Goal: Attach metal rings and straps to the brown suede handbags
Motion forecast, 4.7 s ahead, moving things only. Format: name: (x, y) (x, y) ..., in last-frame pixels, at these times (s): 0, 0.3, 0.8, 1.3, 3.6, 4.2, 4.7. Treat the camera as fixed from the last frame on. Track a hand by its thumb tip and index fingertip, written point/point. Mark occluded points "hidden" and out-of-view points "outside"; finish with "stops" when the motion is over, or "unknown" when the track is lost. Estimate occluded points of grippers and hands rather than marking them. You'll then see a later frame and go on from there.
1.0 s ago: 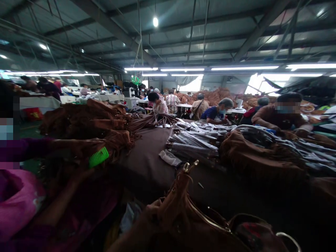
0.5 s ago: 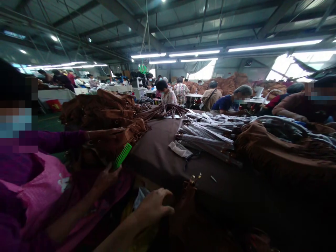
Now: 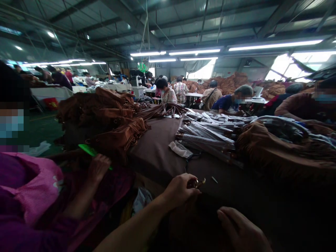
brown suede handbag: (202, 224) (202, 228) (207, 229) (207, 228) (222, 248) outside outside
left hand: (201, 194)/(199, 183) (203, 206)/(201, 194) (212, 204)/(208, 201) (209, 205)/(207, 201) (209, 195)/(212, 184) outside/(237, 234) (236, 239)/(230, 232)
right hand: (221, 214)/(218, 214) (207, 198)/(211, 189) (212, 200)/(213, 198) (212, 199)/(210, 203) outside outside outside

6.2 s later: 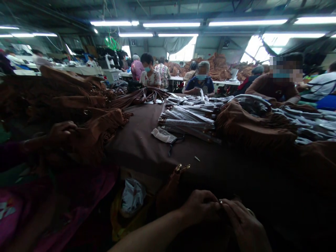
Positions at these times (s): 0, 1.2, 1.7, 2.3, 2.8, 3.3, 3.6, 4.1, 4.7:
brown suede handbag: (202, 228) (202, 226) (200, 226) (184, 204) (180, 203) (181, 207) (181, 212) stops
left hand: (222, 207)/(220, 206) (219, 216)/(217, 218) (218, 207)/(216, 205) (182, 179)/(179, 162) (184, 187)/(181, 177) (186, 198)/(182, 182) (185, 208)/(179, 181) (185, 200)/(178, 184) (185, 205)/(177, 186)
right hand: (226, 209)/(220, 203) (233, 202)/(230, 205) (224, 210)/(217, 205) (208, 188)/(202, 182) (180, 183)/(179, 176) (180, 189)/(181, 179) (183, 187)/(179, 186) (182, 189)/(181, 182) (183, 189)/(180, 183)

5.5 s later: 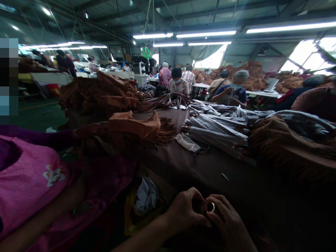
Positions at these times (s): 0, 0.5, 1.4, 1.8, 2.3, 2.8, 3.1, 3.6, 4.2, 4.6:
brown suede handbag: (207, 237) (207, 236) (207, 238) (207, 238) (208, 241) (207, 241) (210, 245) (207, 244) (207, 240) (209, 240)
left hand: (213, 228)/(204, 204) (212, 225)/(203, 203) (212, 227)/(204, 204) (212, 229)/(203, 204) (213, 237)/(206, 208) (211, 237)/(206, 209) (212, 249)/(207, 218) (211, 235)/(210, 214) (213, 224)/(212, 214) (213, 225)/(211, 219)
right hand: (210, 210)/(206, 203) (209, 208)/(208, 200) (208, 213)/(206, 202) (210, 211)/(206, 201) (214, 208)/(212, 214) (213, 217)/(206, 220) (213, 225)/(206, 233) (209, 231)/(206, 223) (210, 212)/(207, 211) (209, 210)/(204, 208)

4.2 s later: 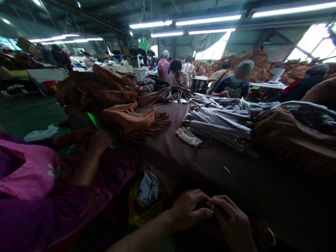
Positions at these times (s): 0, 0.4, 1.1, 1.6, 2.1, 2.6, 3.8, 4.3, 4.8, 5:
brown suede handbag: (209, 231) (211, 231) (213, 229) (211, 233) (213, 235) (213, 235) hidden hidden (214, 207) (217, 223)
brown strap in white wrapping: hidden hidden hidden hidden hidden hidden hidden hidden (214, 126) (228, 169)
left hand: (215, 216)/(214, 206) (215, 217)/(213, 211) (209, 208)/(215, 214) (209, 221)/(214, 220) (210, 220)/(220, 218) (208, 213)/(216, 215) unknown
right hand: (212, 204)/(209, 203) (212, 203)/(206, 201) (210, 205)/(205, 204) (213, 215)/(208, 217) (212, 208)/(209, 214) (211, 206)/(206, 208) (208, 125)/(207, 125) (189, 121)/(191, 120) (191, 120)/(194, 123) (200, 158)/(202, 160)

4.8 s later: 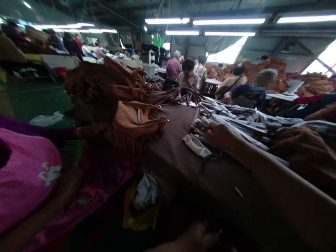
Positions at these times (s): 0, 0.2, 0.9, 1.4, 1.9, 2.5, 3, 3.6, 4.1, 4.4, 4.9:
brown suede handbag: (223, 241) outside outside outside outside outside outside outside outside (218, 247) (218, 249)
brown strap in white wrapping: (231, 142) (250, 204) outside outside outside outside outside outside outside outside outside
left hand: (221, 237)/(223, 233) (220, 232)/(223, 226) outside/(224, 248) (217, 248)/(219, 244) (215, 249)/(218, 246) outside/(220, 245) outside outside outside outside outside
right hand: (204, 132)/(207, 134) (214, 180)/(215, 182) (212, 239)/outside (221, 232)/(224, 249) outside outside outside outside outside outside outside

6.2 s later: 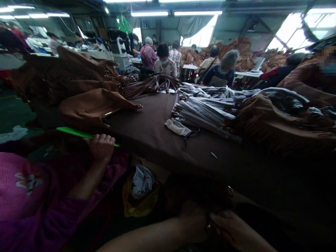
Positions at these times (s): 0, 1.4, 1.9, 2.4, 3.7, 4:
brown suede handbag: (200, 196) (220, 242) (220, 220) outside (269, 225) (252, 225)
brown strap in white wrapping: (223, 233) (228, 201) (231, 178) (241, 132) (245, 184) (238, 188)
left hand: (159, 168)/(147, 177) (232, 207)/(222, 177) (248, 203)/(221, 190) (276, 166)/(224, 156) outside/(307, 210) (319, 216)/(289, 207)
right hand: (208, 212)/(217, 233) (298, 251)/(277, 224) (219, 194)/(216, 188) unknown

